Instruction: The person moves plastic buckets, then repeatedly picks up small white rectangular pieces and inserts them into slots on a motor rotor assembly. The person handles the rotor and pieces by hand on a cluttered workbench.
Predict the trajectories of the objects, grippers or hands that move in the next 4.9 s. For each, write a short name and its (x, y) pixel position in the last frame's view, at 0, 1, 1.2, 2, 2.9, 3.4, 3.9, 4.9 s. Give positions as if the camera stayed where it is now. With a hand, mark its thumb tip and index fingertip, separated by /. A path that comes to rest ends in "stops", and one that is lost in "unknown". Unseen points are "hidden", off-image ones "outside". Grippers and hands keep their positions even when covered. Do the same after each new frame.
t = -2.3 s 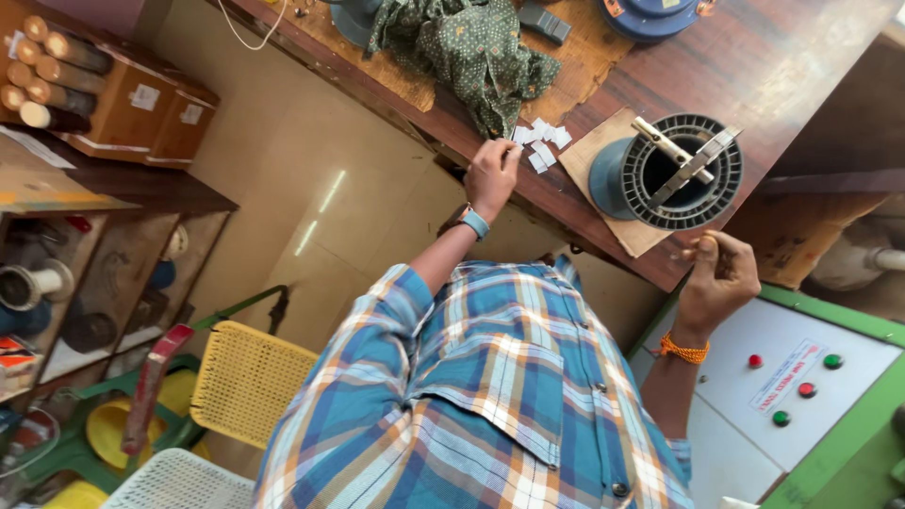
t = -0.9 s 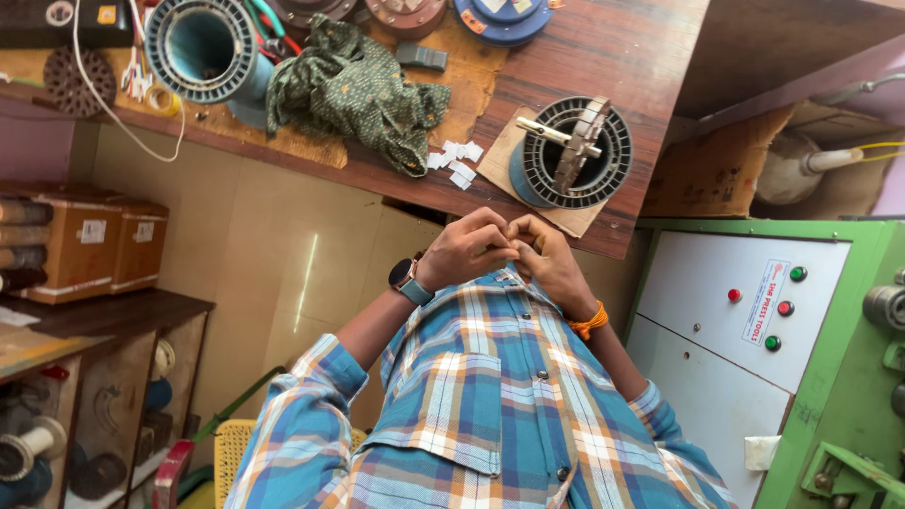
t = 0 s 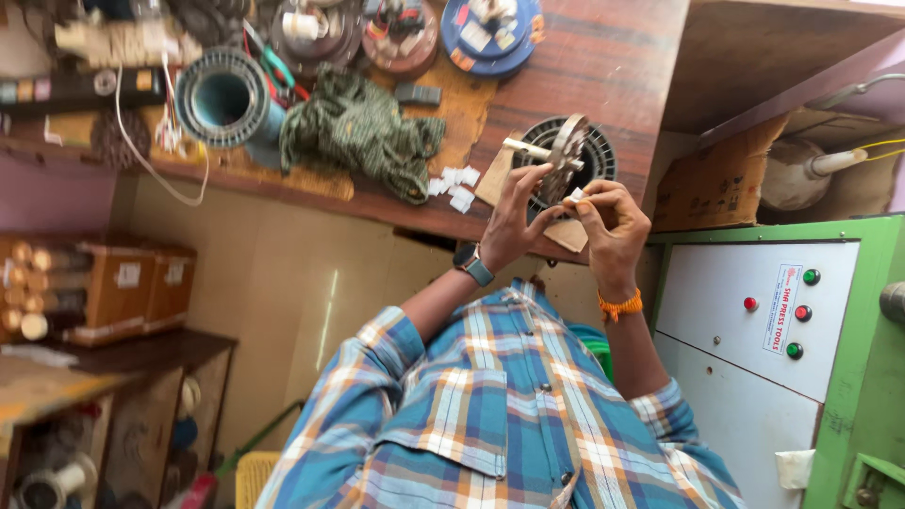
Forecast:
small white rectangular piece: hidden hidden hidden hidden hidden (425, 191) (425, 197) (501, 257)
green patterned cloth: (362, 134) (362, 134) (362, 134) (362, 134) (362, 134) (340, 127) (354, 132) (354, 132)
left hand: (558, 206)/(542, 162) (550, 180)/(545, 128) (554, 184)/(548, 130) (564, 185)/(556, 135) (503, 165)/(487, 139) (394, 157)/(360, 129) (433, 183)/(426, 177) (500, 250)/(499, 241)
right hand: (581, 201)/(581, 205) (565, 143)/(571, 146) (563, 148)/(568, 149) (573, 150)/(578, 143) (592, 162)/(594, 161) (665, 216)/(662, 213) (619, 214)/(617, 213) (508, 259)/(507, 238)

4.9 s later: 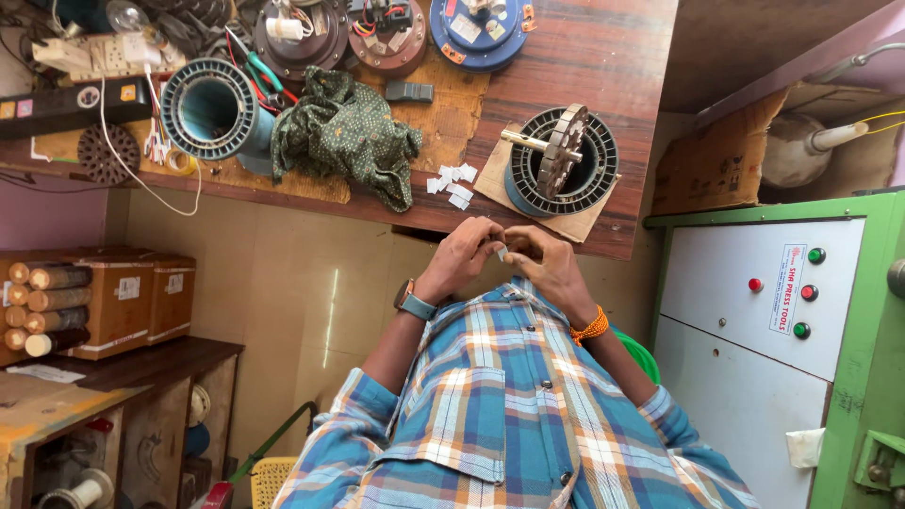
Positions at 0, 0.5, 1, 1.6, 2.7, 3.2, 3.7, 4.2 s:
small white rectangular piece: (502, 253) (520, 251) (544, 217) (574, 175) hidden hidden hidden hidden
left hand: (501, 246)/(500, 237) (517, 270)/(516, 253) (531, 250)/(515, 249) (545, 188)/(522, 147) (572, 186)/(570, 132) (562, 186)/(555, 131) stops
right hand: (510, 255)/(508, 233) (522, 253)/(520, 250) (528, 257)/(529, 243) (573, 183)/(577, 182) (578, 153)/(588, 137) (579, 158)/(586, 144) (573, 152)/(579, 146) (571, 151)/(574, 145)

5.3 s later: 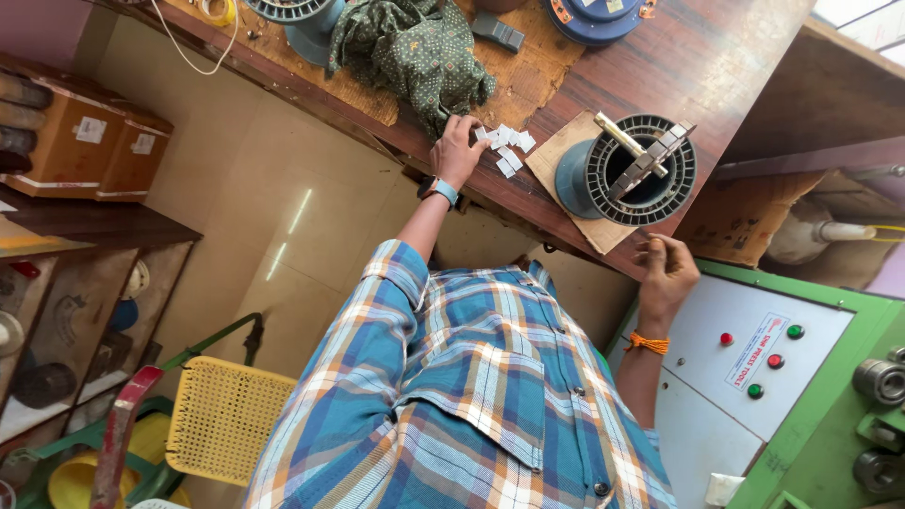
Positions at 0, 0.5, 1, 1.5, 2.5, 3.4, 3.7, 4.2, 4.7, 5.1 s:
small white rectangular piece: (479, 134) (514, 182) (556, 241) hidden hidden (637, 180) hidden hidden hidden hidden
left hand: (497, 130)/(484, 113) (527, 233)/(538, 235) (535, 258)/(550, 225) (547, 249)/(531, 242) (567, 225)/(560, 225) (603, 189)/(616, 146) (604, 166)/(619, 125) (609, 171)/(628, 127) (629, 176)/(639, 122) (642, 186)/(654, 132)
right hand: (654, 239)/(649, 237) (533, 243)/(533, 227) (557, 238)/(552, 228) (550, 247)/(551, 239) (569, 232)/(562, 222) (629, 176)/(632, 176) (641, 154)/(644, 154) (638, 161)/(642, 161) (655, 171)/(649, 158) (668, 169)/(677, 163)

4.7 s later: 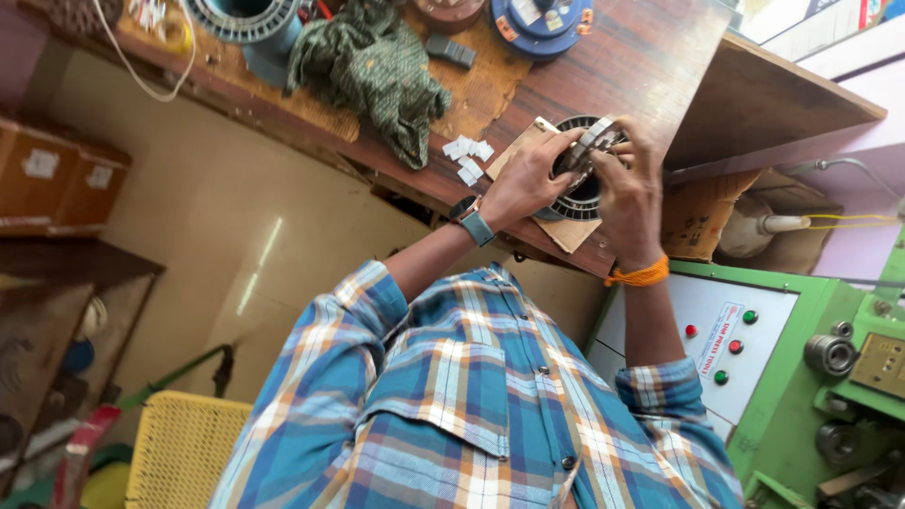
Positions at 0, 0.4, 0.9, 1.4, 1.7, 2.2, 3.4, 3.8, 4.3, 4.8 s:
slotted metal rotor disc with shaft: (585, 147) (602, 156) stops
small white rectangular piece: (451, 148) (451, 148) (451, 148) (451, 148) (451, 149) (450, 145) hidden hidden (546, 219) (573, 214)
left hand: (580, 176)/(584, 126) (592, 185)/(598, 134) (590, 186)/(594, 141) (532, 157)/(530, 143) (458, 141)/(448, 132) (461, 117)/(457, 119) (507, 231)/(518, 215) (526, 229)/(531, 214) (543, 210)/(539, 210) (547, 210)/(553, 201)
right hand: (603, 170)/(596, 157) (615, 168)/(622, 162) (604, 164)/(611, 161) (616, 176)/(617, 179) (588, 240)/(587, 239) (550, 241)/(545, 240) (524, 210)/(513, 207) (532, 207)/(523, 204) (551, 219)/(549, 211) (571, 221)/(572, 224)

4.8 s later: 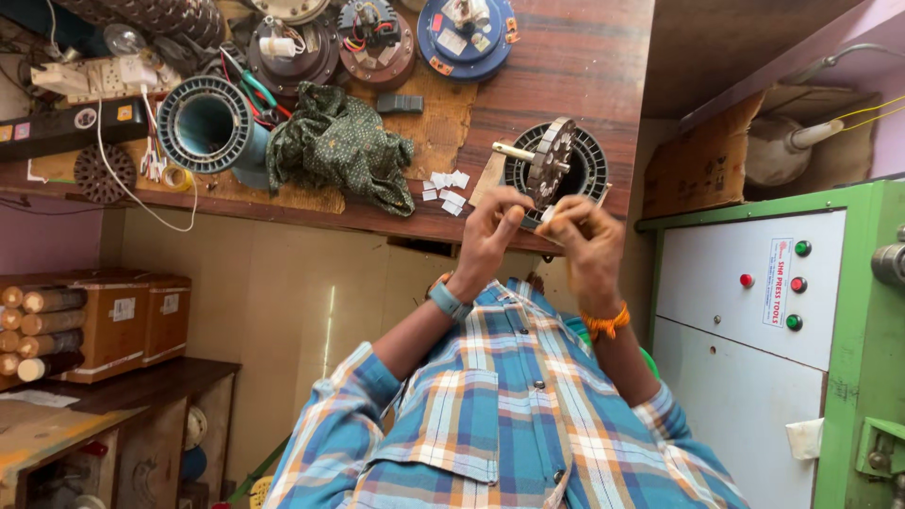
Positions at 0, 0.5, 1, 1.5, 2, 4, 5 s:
slotted metal rotor disc with shaft: (550, 158) (546, 151) (551, 154) (549, 151) (550, 143) hidden (839, 460)
left hand: (526, 217)/(530, 206) (545, 180)/(538, 138) (548, 183)/(540, 136) (550, 188)/(540, 151) (553, 174)/(546, 137) (348, 424)/(364, 397) (546, 353)/(558, 356)
right hand: (550, 221)/(552, 224) (555, 157)/(560, 156) (560, 165)/(571, 152) (556, 163)/(562, 156) (561, 153)/(563, 142) (666, 219)/(714, 201) outside/(869, 474)

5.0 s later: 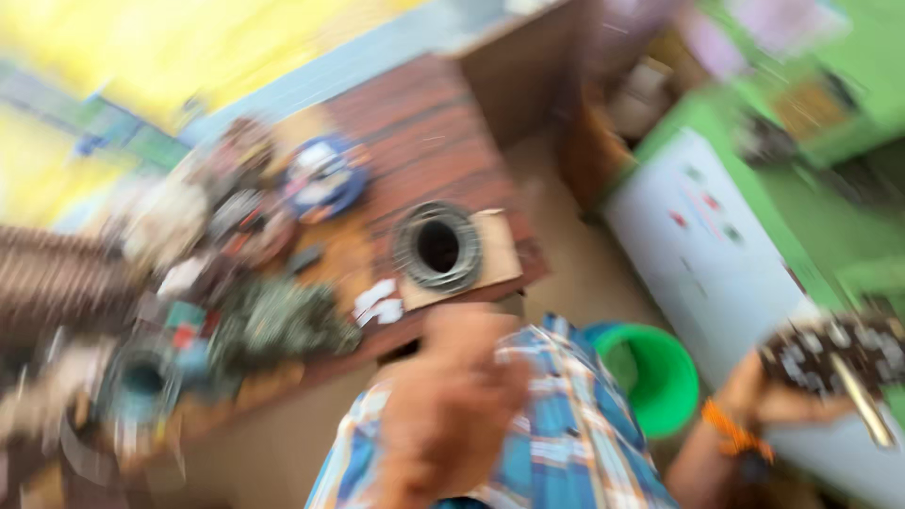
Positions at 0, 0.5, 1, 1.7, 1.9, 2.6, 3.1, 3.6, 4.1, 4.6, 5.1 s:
slotted metal rotor disc with shaft: (834, 353) (891, 489) outside outside outside outside outside stops
left hand: (408, 470)/(425, 464) (435, 135)/(463, 170) (544, 44)/(575, 97) (717, 55)/(728, 117) (810, 92)/(809, 144) (833, 250)/(827, 284) (781, 249)/(771, 275) (742, 232)/(740, 253) (781, 297)/(773, 321) (794, 321)/(785, 344) (782, 317)/(767, 337)
right hand: (884, 399)/(874, 349) outside outside outside outside outside outside outside outside outside outside

